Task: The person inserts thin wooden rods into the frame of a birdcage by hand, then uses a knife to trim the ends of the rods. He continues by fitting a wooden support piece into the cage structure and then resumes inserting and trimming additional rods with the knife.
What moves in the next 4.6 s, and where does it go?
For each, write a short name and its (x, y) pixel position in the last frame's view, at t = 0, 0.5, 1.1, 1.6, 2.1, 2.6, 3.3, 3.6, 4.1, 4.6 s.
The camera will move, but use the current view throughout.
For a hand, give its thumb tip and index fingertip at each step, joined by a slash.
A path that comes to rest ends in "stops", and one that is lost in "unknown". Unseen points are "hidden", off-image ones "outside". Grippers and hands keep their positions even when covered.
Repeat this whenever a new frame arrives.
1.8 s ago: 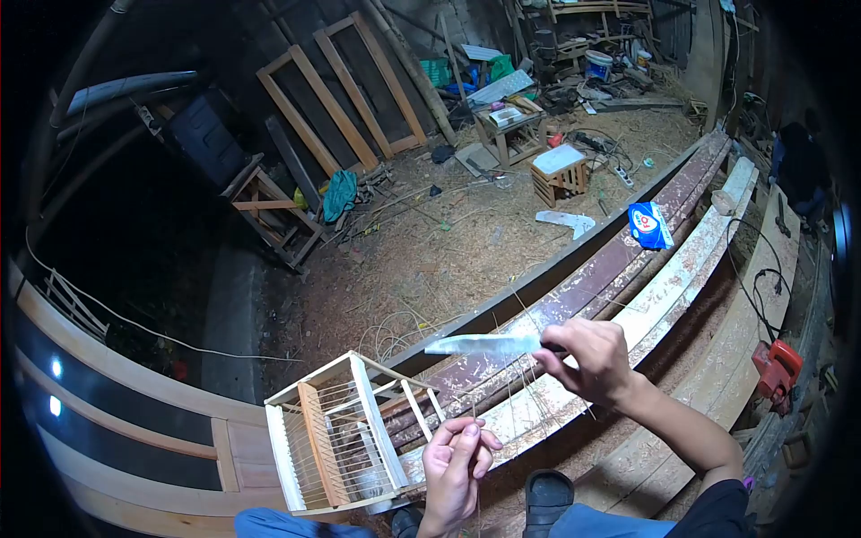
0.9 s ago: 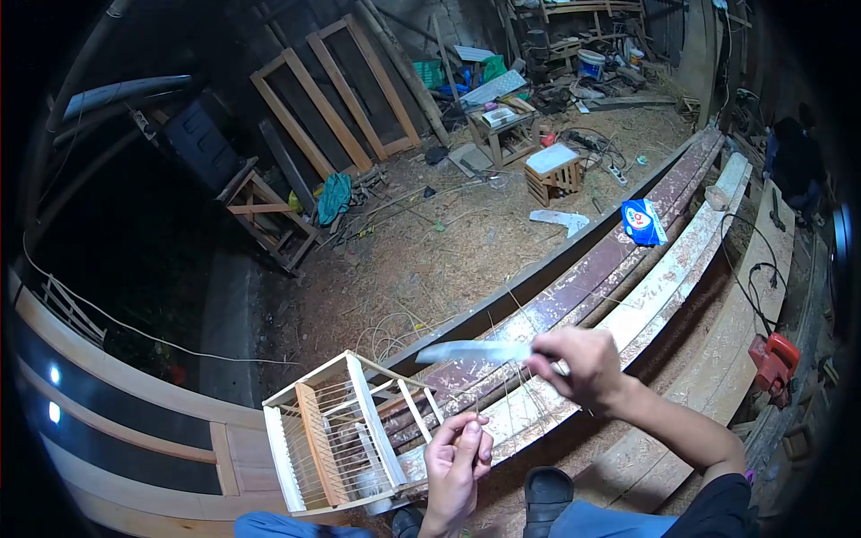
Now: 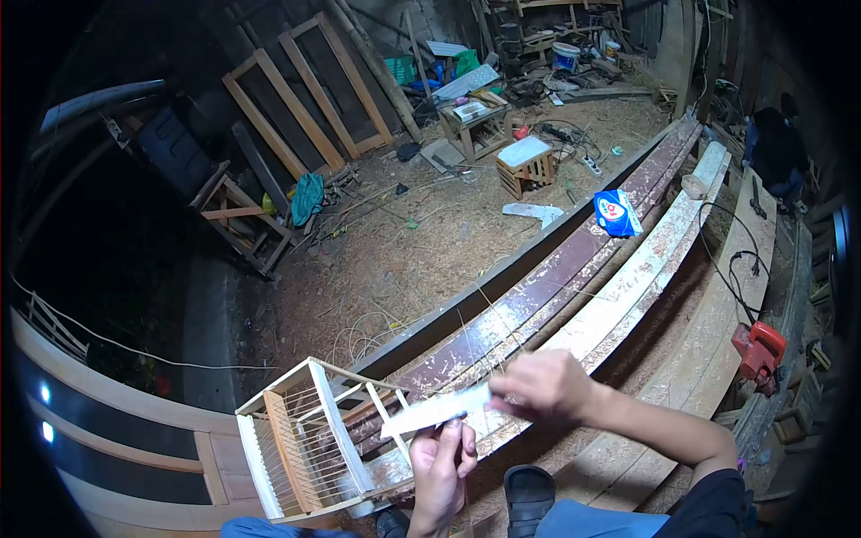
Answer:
black-handled knife: (465, 402) (471, 340) (433, 364) (445, 350) (482, 321) (486, 312) (491, 382) (476, 377) (426, 358) (366, 402)
thin wooden rod: (446, 458) (449, 466) (462, 417) (460, 412) (481, 402) (414, 402) (428, 319) (357, 268) (419, 299) (357, 471)
left hand: (455, 420)/(463, 414) (439, 423)/(444, 407) (453, 422)/(459, 402) (455, 432)/(460, 404) (471, 450)/(470, 413) (419, 429)/(428, 404) (469, 372)/(461, 346) (442, 369)/(446, 364) (433, 452)/(434, 443) (324, 443)/(339, 425)
right hand: (490, 394)/(497, 379) (491, 344)/(502, 330) (473, 384)/(433, 374) (486, 368)/(457, 360) (516, 343)/(498, 333) (503, 342)/(502, 332) (497, 406)/(496, 397) (495, 411)/(487, 397) (394, 396)/(411, 377) (350, 450)/(369, 442)

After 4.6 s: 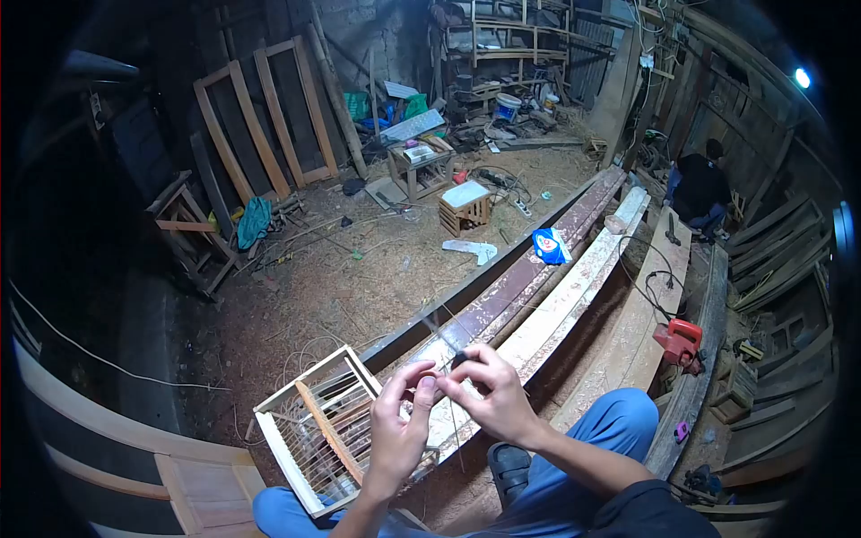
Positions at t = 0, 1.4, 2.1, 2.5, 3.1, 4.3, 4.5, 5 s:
black-handled knife: (451, 344) (407, 322) (441, 294) (429, 313) (446, 310) (380, 357) (383, 359) (458, 290)
thin wooden rod: (449, 397) (417, 400) (439, 369) (432, 410) (411, 402) (325, 339) (306, 340) (441, 286)
left hand: (431, 375)/(433, 364) (411, 382)/(412, 371) (440, 408)/(441, 407) (430, 395)/(432, 379) (400, 378)/(407, 373) (379, 393)/(371, 376) (367, 389)/(354, 371) (438, 426)/(442, 415)
right hand: (441, 382)/(449, 377) (403, 366)/(404, 362) (435, 332)/(425, 332) (416, 369)/(415, 361) (430, 350)/(429, 332) (390, 399)/(390, 398) (389, 405)/(392, 400) (433, 324)/(432, 319)

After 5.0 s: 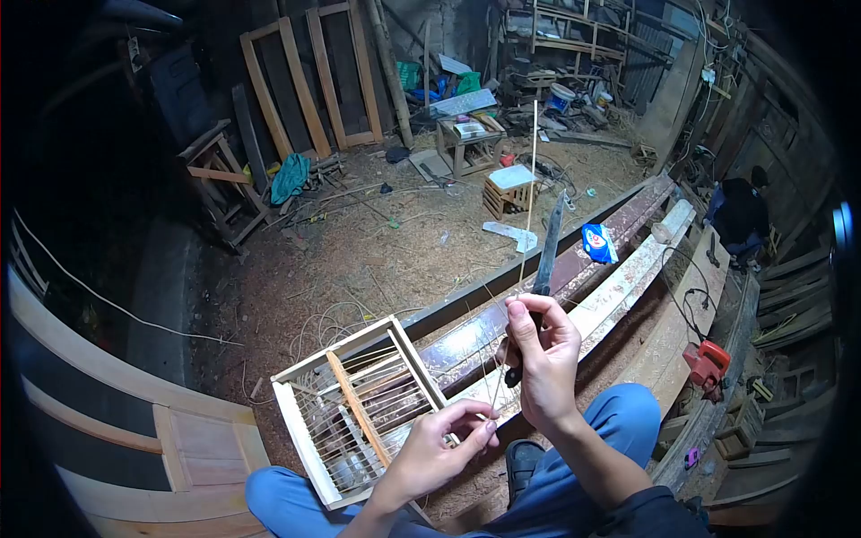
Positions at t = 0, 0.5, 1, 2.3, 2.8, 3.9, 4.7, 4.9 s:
black-handled knife: (545, 269) (574, 267) (528, 325) (434, 370) (436, 396) (492, 314) (425, 394) (458, 343)
thin wooden rod: (523, 262) (513, 258) (471, 368) (462, 444) (452, 468) (450, 455) (435, 469) (428, 457)
left hand: (492, 423)/(495, 410) (443, 382)/(443, 370) (436, 383)/(434, 373) (441, 396)/(437, 374) (443, 405)/(442, 385) (444, 401)/(451, 386) (427, 401)/(432, 386) (423, 397)/(429, 385)
right hand: (512, 306)/(508, 299) (501, 322)/(529, 311) (480, 360)/(492, 349) (471, 391)/(465, 360) (484, 394)/(449, 376) (516, 319)/(517, 308) (450, 390)/(454, 379) (474, 348)/(483, 337)

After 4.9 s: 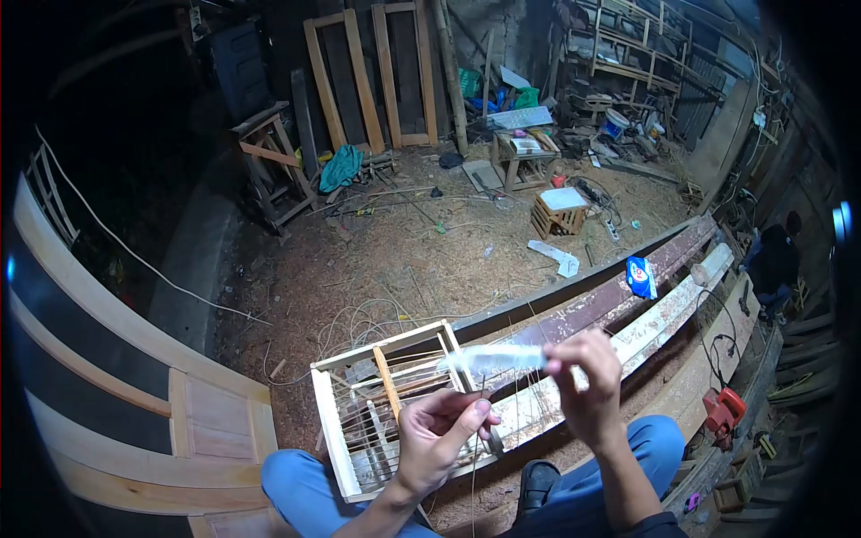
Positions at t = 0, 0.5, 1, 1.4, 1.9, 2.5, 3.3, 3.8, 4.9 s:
black-handled knife: (522, 356) (471, 401) (453, 397) (474, 356) (461, 395) (521, 322) (509, 337) (459, 415) (479, 414)
thin wooden rod: (475, 464) (461, 474) (436, 490) (433, 479) (427, 494) (429, 490) (434, 496) (436, 501) (454, 484)
left hand: (480, 405)/(487, 394) (473, 403)/(480, 391) (460, 408)/(461, 372) (445, 396)/(455, 376) (449, 398)/(456, 371) (451, 410)/(464, 391) (457, 421)/(469, 403) (455, 419)/(470, 388) (478, 413)/(489, 401)
right hand: (536, 363)/(547, 354) (498, 396)/(503, 386) (485, 400)/(472, 376) (503, 370)/(497, 347) (490, 400)/(480, 378) (543, 339)/(537, 321) (535, 347)/(533, 327) (487, 418)/(478, 394) (499, 419)/(508, 399)

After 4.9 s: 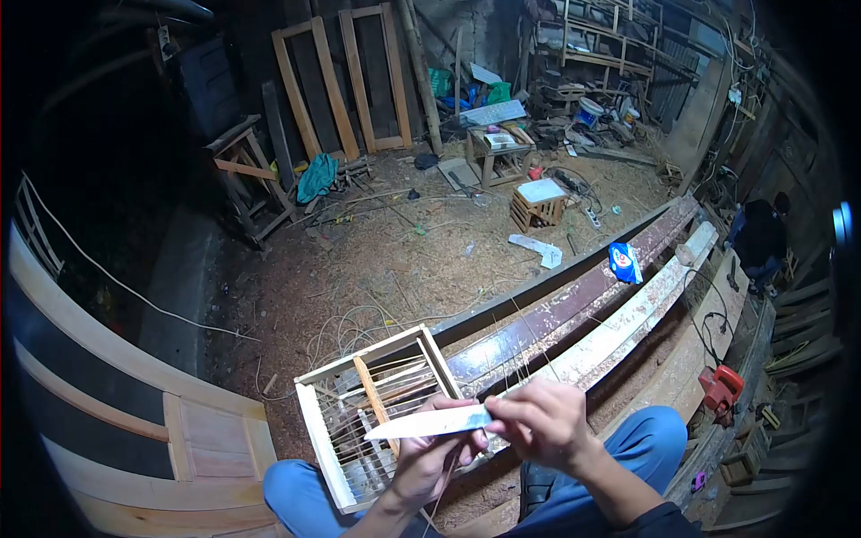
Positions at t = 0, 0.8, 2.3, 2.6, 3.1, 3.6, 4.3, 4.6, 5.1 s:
black-handled knife: (460, 420) (545, 331) (534, 360) stops
wooden birdcage: (381, 416) (381, 416) (381, 416) (381, 416) (381, 416) (407, 424) (412, 443) (412, 451) (418, 458)
thin wooden rod: (443, 491) (473, 472) (547, 403) (560, 363) (390, 362) (386, 384) (514, 349) (520, 349) (512, 362)
left hand: (460, 417)/(471, 405) (494, 414)/(507, 381) (540, 351)/(538, 353) (565, 368)/(559, 364) (372, 393)/(359, 371) (382, 399)/(350, 372) (400, 422)/(371, 392) (404, 431)/(378, 402) (412, 444)/(378, 417)
right hand: (482, 423)/(489, 402) (571, 351)/(574, 332) (555, 361)/(543, 355) (569, 358)/(559, 356) (434, 345)/(422, 334) (398, 371)/(388, 358) (432, 395)/(409, 375) (432, 398)/(420, 383) (434, 412)/(418, 396)

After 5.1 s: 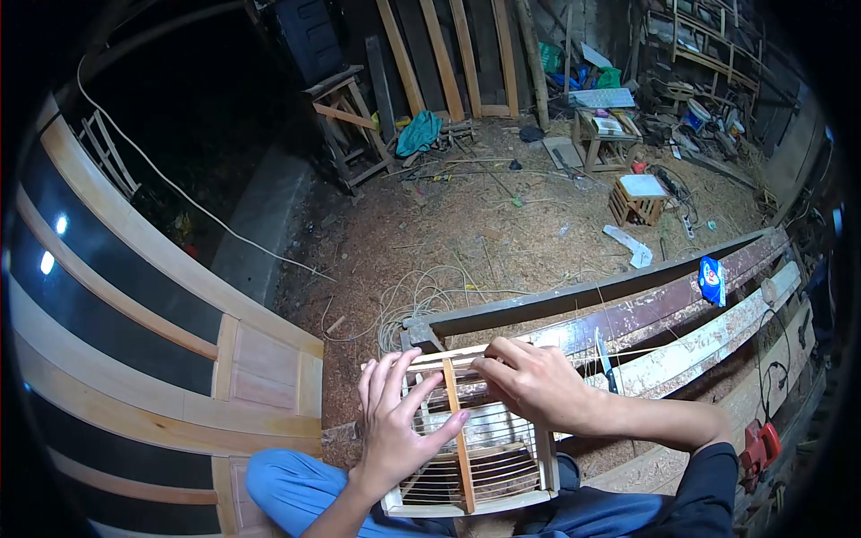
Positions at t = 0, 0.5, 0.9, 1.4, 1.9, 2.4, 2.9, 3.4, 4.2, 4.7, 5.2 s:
thin wooden rod: (592, 351) (576, 355) (569, 355) (568, 356) (567, 347) (561, 352) (565, 346) (552, 345) (555, 347) (565, 344) (483, 369)
left hand: (463, 414)/(437, 377) (437, 405)/(434, 377) (428, 401)/(433, 377) (435, 403)/(444, 381) (432, 389)/(435, 374) (432, 381)/(431, 371) (425, 384)/(424, 377) (422, 379)/(419, 374) (424, 383)/(418, 379) (424, 385)/(422, 377) (411, 387)/(412, 384)
right hand: (497, 386)/(485, 364) (503, 388)/(483, 370) (502, 387)/(478, 370) (491, 389)/(470, 374) (516, 385)/(497, 365) (490, 383)/(473, 367) (514, 379)/(485, 361) (492, 378)/(470, 361) (506, 381)/(480, 365) (520, 381)/(499, 358) (516, 379)/(492, 359)

